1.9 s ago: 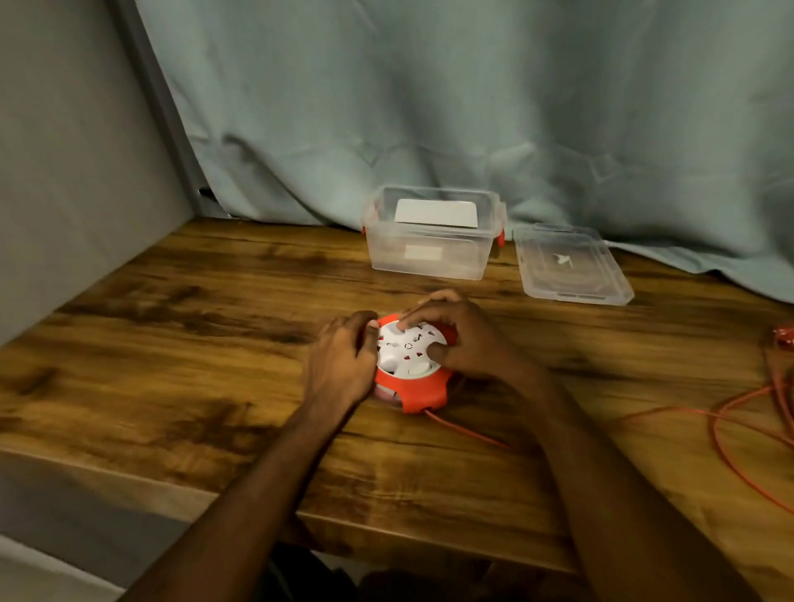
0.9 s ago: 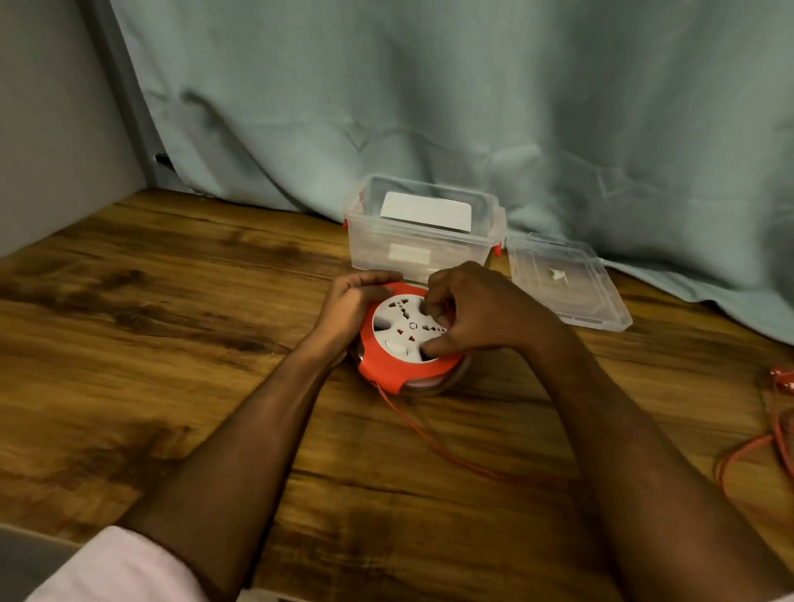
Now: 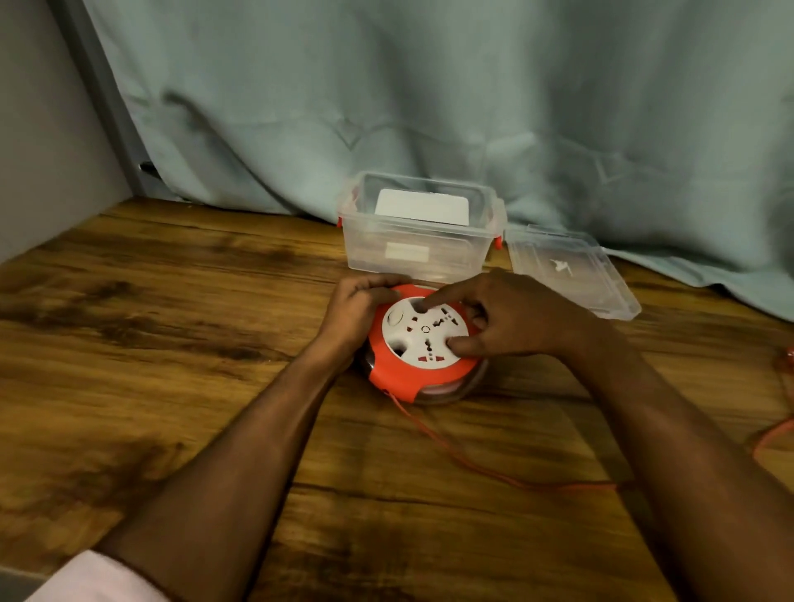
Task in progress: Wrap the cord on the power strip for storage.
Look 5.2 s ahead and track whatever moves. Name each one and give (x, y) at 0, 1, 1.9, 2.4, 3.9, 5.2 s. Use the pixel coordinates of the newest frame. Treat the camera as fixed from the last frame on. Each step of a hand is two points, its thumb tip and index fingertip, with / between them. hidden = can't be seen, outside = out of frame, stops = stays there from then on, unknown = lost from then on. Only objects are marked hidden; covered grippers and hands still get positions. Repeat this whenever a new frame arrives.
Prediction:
right hand: (445, 346)/(417, 299) (454, 332)/(420, 308) (411, 356)/(466, 336) (448, 336)/(415, 294) (453, 329)/(419, 296) (456, 338)/(423, 303)

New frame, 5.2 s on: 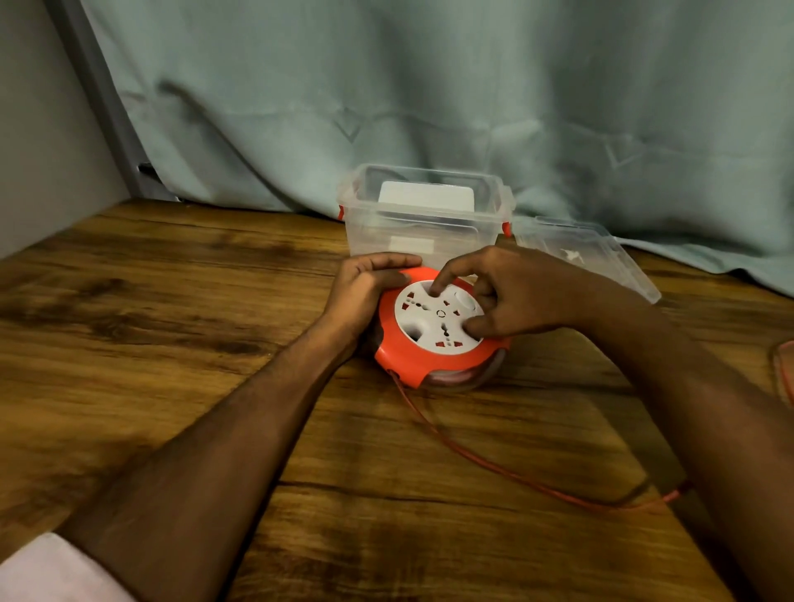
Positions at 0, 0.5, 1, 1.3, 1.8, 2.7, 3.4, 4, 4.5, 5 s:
right hand: (466, 325)/(430, 290) (441, 337)/(455, 302) (421, 323)/(472, 316) (466, 318)/(426, 288) (448, 341)/(442, 295) (460, 319)/(441, 299) (445, 353)/(459, 312) (421, 315)/(460, 315) (460, 338)/(423, 293) (426, 342)/(477, 315)

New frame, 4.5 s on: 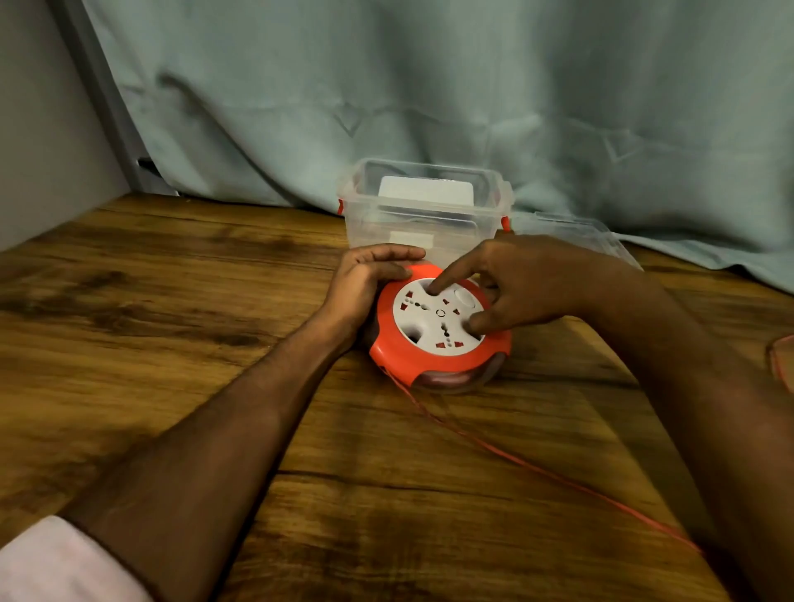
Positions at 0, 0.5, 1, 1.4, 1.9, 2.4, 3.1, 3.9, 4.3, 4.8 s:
right hand: (460, 331)/(423, 286) (426, 335)/(477, 308) (466, 323)/(431, 288) (454, 339)/(441, 294) (422, 320)/(453, 316) (460, 327)/(418, 286) (436, 349)/(478, 312) (466, 326)/(427, 313) (465, 319)/(404, 323) (427, 339)/(404, 291)

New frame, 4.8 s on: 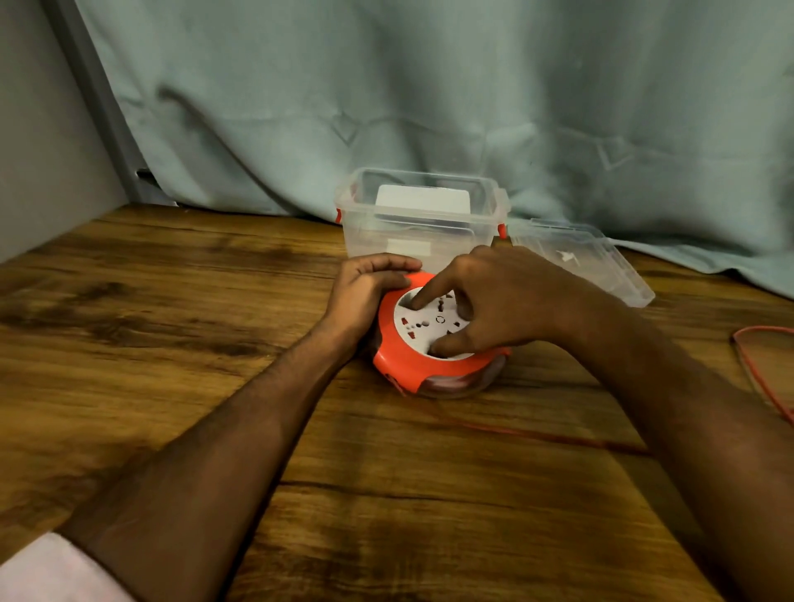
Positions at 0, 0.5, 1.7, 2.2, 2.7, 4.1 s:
right hand: (425, 347)/(402, 299) (416, 323)/(422, 294) (429, 350)/(397, 304) (404, 329)/(426, 290) (471, 329)/(433, 332) (443, 327)/(427, 290)

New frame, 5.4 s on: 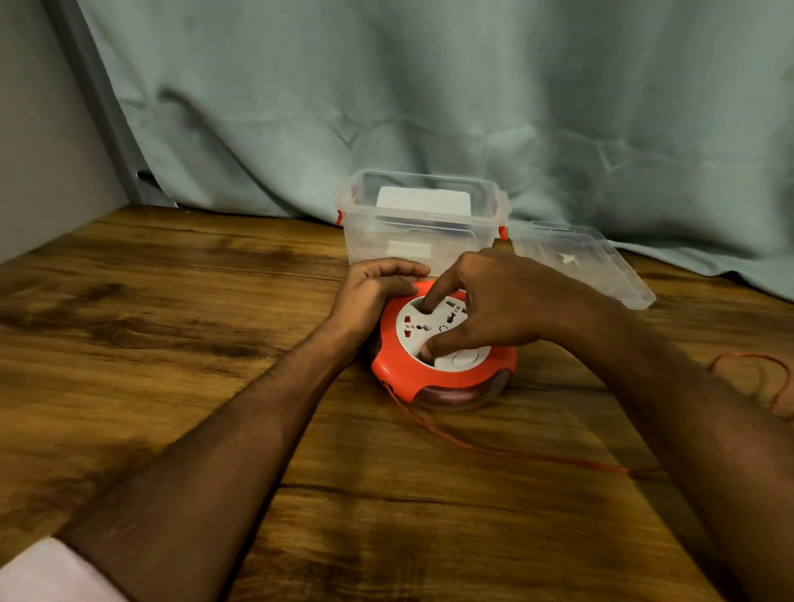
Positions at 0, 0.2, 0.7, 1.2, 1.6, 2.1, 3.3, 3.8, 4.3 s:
right hand: (419, 353)/(413, 305) (441, 322)/(418, 309) (474, 327)/(412, 347) (441, 354)/(396, 312) (418, 350)/(412, 303) (472, 328)/(437, 344) (436, 357)/(400, 307) (409, 338)/(422, 299) (463, 334)/(411, 336)

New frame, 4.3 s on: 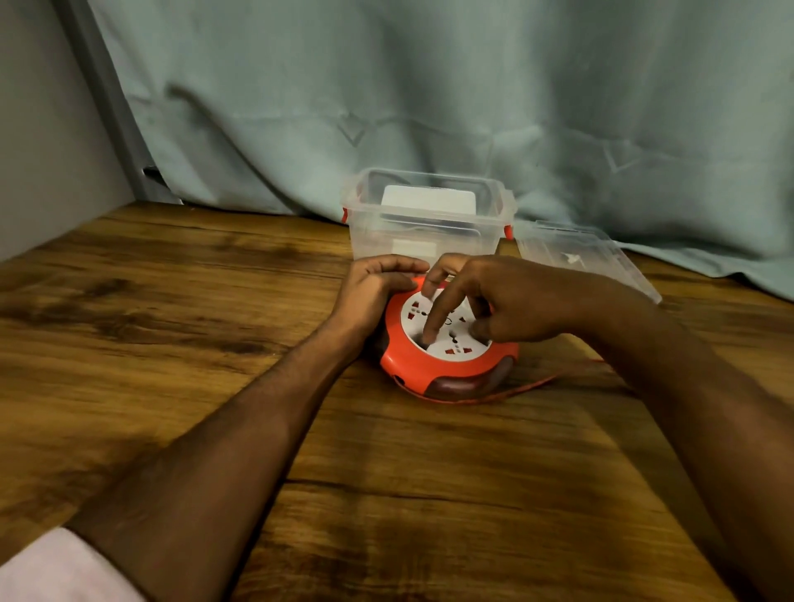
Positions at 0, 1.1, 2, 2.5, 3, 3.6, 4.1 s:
right hand: (469, 332)/(417, 334) (421, 345)/(412, 294) (472, 325)/(421, 319) (476, 328)/(410, 330) (430, 350)/(412, 303) (475, 327)/(441, 307) (470, 337)/(402, 322)

